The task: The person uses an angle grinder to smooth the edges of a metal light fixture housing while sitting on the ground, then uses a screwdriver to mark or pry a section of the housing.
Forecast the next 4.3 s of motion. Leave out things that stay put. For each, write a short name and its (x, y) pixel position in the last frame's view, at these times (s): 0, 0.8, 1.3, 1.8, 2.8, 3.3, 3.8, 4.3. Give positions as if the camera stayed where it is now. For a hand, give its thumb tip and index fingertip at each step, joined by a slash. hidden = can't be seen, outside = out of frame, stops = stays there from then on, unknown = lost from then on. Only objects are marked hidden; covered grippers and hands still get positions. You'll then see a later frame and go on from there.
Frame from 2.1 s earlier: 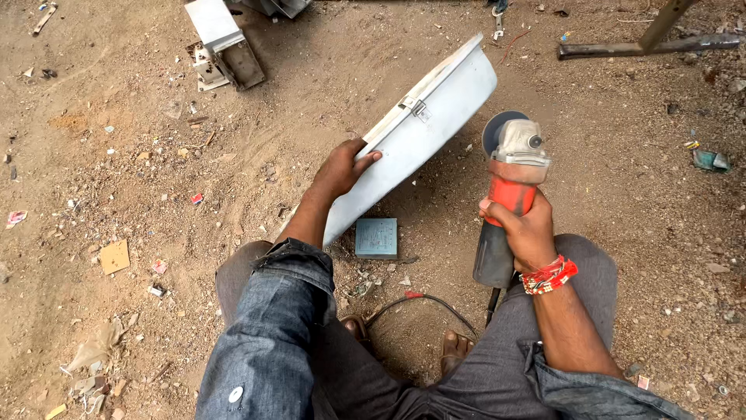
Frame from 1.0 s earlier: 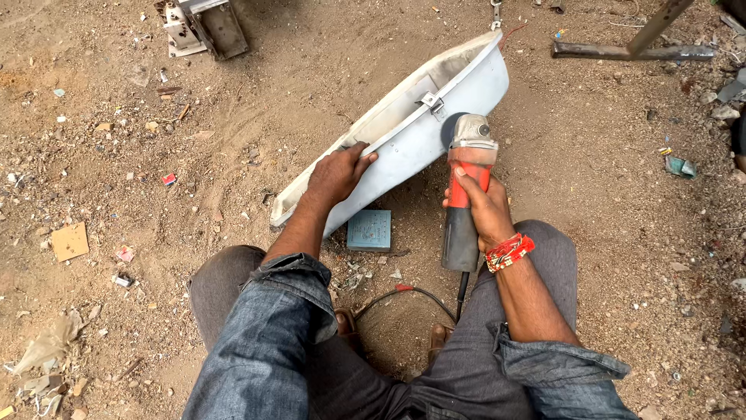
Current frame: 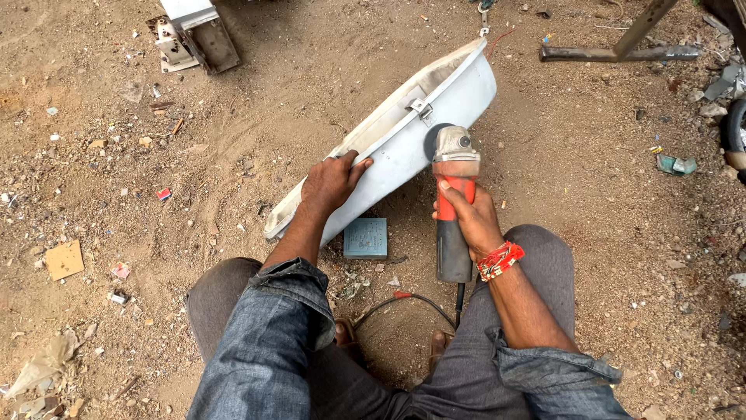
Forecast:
left hand: (369, 165)/(357, 161) (368, 166)/(357, 169) (369, 167)/(356, 165) (381, 189)/(354, 163) (380, 194)/(357, 164) stops
right hand: (446, 185)/(442, 187) (447, 184)/(444, 183) (446, 183)/(444, 183) (448, 180)/(445, 181) (448, 190)/(446, 192) (441, 196)/(439, 200) (445, 196)/(441, 198) (452, 196)/(448, 201)

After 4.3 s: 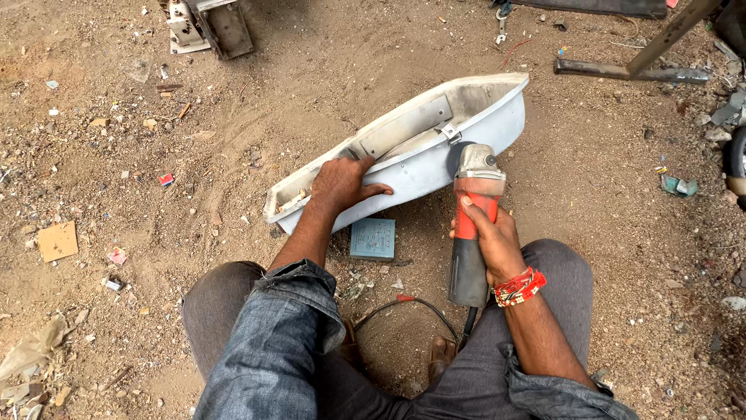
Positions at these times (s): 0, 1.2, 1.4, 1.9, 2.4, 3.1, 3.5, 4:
red and black angle grinder: (474, 217) (473, 218) (475, 219) (472, 203) (477, 196) (473, 196) stops
right hand: (467, 201)/(461, 206) (465, 204)/(461, 205) (466, 205)/(461, 205) (466, 188)/(458, 187) (469, 181)/(463, 184) (461, 182)/(461, 184) (460, 182)/(461, 185) (460, 186)/(460, 192)

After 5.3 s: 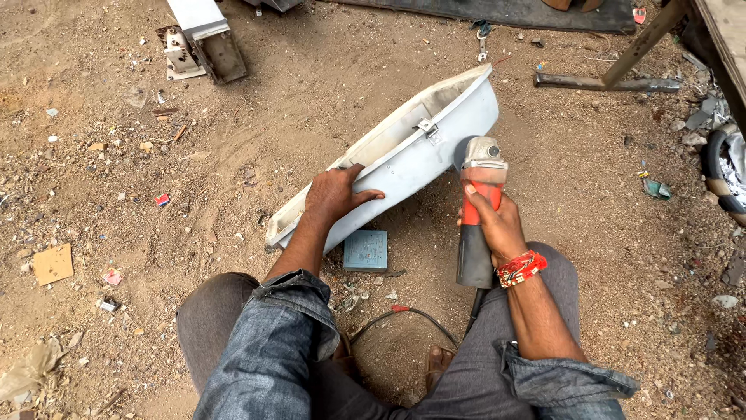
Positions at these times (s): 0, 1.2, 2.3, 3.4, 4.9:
red and black angle grinder: (479, 204) (556, 215) (565, 210) (561, 211) (488, 223)
white metal light fixture housing: (394, 156) (409, 173) (417, 185) (420, 182) (442, 127)
left hand: (385, 201)/(361, 173) (384, 210)/(366, 208) (307, 280)/(299, 249) (308, 260)/(309, 242) (389, 188)/(385, 199)
right hand: (469, 189)/(467, 193) (577, 199)/(546, 202) (592, 199)/(554, 199) (591, 200)/(553, 203) (486, 207)/(475, 203)

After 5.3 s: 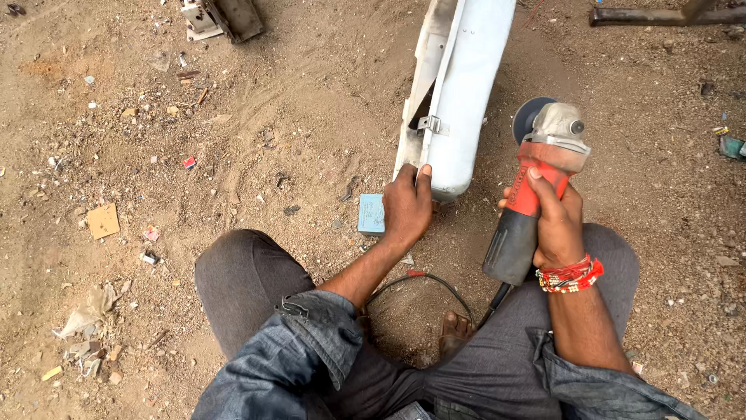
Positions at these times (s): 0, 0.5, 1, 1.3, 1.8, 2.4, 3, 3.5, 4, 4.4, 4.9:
red and black angle grinder: (535, 190) (559, 196) (485, 194) (475, 192) (473, 193) (470, 190) (478, 189) (465, 193) (469, 191) (468, 192) (475, 181)
left hand: (425, 168)/(423, 182) (392, 171)/(395, 188) (397, 169)/(406, 188) (403, 167)/(412, 186) (400, 163)/(413, 179) (399, 166)/(415, 181) (395, 164)/(412, 178) (401, 164)/(415, 178) (399, 164)/(415, 178) (401, 165)/(418, 173) (406, 166)/(420, 169)
right hand: (535, 176)/(524, 173) (558, 177)/(547, 174) (477, 180)/(470, 185) (466, 176)/(462, 184) (465, 176)/(460, 184) (461, 173)/(456, 184) (467, 173)/(461, 184) (457, 177)/(451, 186) (462, 172)/(456, 183) (460, 170)/(455, 181) (462, 163)/(458, 178)

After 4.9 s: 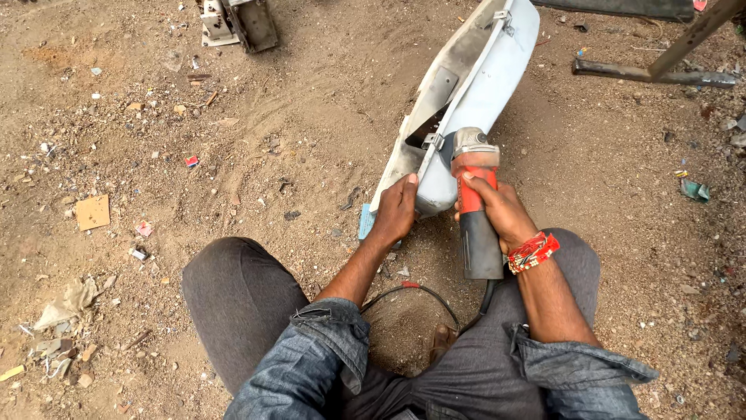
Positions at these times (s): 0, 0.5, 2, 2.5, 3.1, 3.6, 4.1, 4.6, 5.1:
red and black angle grinder: (477, 195) (480, 197) (487, 204) (489, 205) (507, 206) (626, 202) (653, 215) (638, 206) (636, 210)
white metal light fixture housing: (460, 99) (461, 98) (469, 106) (470, 105) (466, 101) (460, 132) (470, 131) (448, 124) (399, 142)
left hand: (411, 177)/(422, 182) (409, 175)/(421, 183) (423, 181)/(432, 189) (422, 181)/(430, 185) (412, 177)/(418, 189) (401, 170)/(383, 171) (450, 171)/(442, 163) (453, 194)/(457, 180) (343, 163)/(351, 164)
right hand: (467, 176)/(460, 191) (472, 178)/(466, 189) (474, 184)/(469, 196) (477, 187)/(472, 199) (504, 186)/(493, 193) (664, 185)/(629, 182) (693, 204)/(649, 198) (669, 190)/(635, 188) (673, 188)/(636, 186)

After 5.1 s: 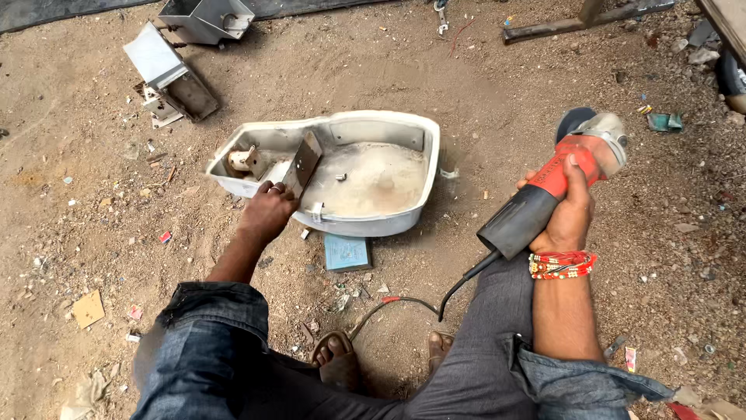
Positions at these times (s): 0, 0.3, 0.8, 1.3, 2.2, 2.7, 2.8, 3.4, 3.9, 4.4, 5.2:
red and black angle grinder: (554, 182) (540, 180) (539, 183) (532, 184) (525, 181) (521, 184) (523, 184) (519, 184) (515, 185) (502, 190) (421, 217)
white metal light fixture housing: (338, 169) (321, 174) (320, 178) (290, 177) (289, 187) (288, 188) (288, 188) (288, 188) (288, 188) (287, 180) (278, 157)
left hand: (286, 205)/(295, 203) (289, 198)/(278, 190) (396, 230)/(380, 230) (315, 203)/(277, 207) (365, 229)/(372, 215) (365, 216)/(361, 206) (350, 207)/(352, 201) (368, 218)/(344, 197) (369, 218)/(348, 201) (342, 236)/(331, 236) (329, 210)/(332, 216)
right hand: (575, 153)/(551, 156) (560, 158)/(537, 160) (555, 161)/(539, 164) (544, 161)/(532, 159) (535, 162)/(525, 163) (532, 163)/(522, 164) (532, 164)/(522, 166) (526, 162)/(517, 165) (519, 165)/(514, 167) (506, 171)/(497, 171) (416, 204)/(408, 195)

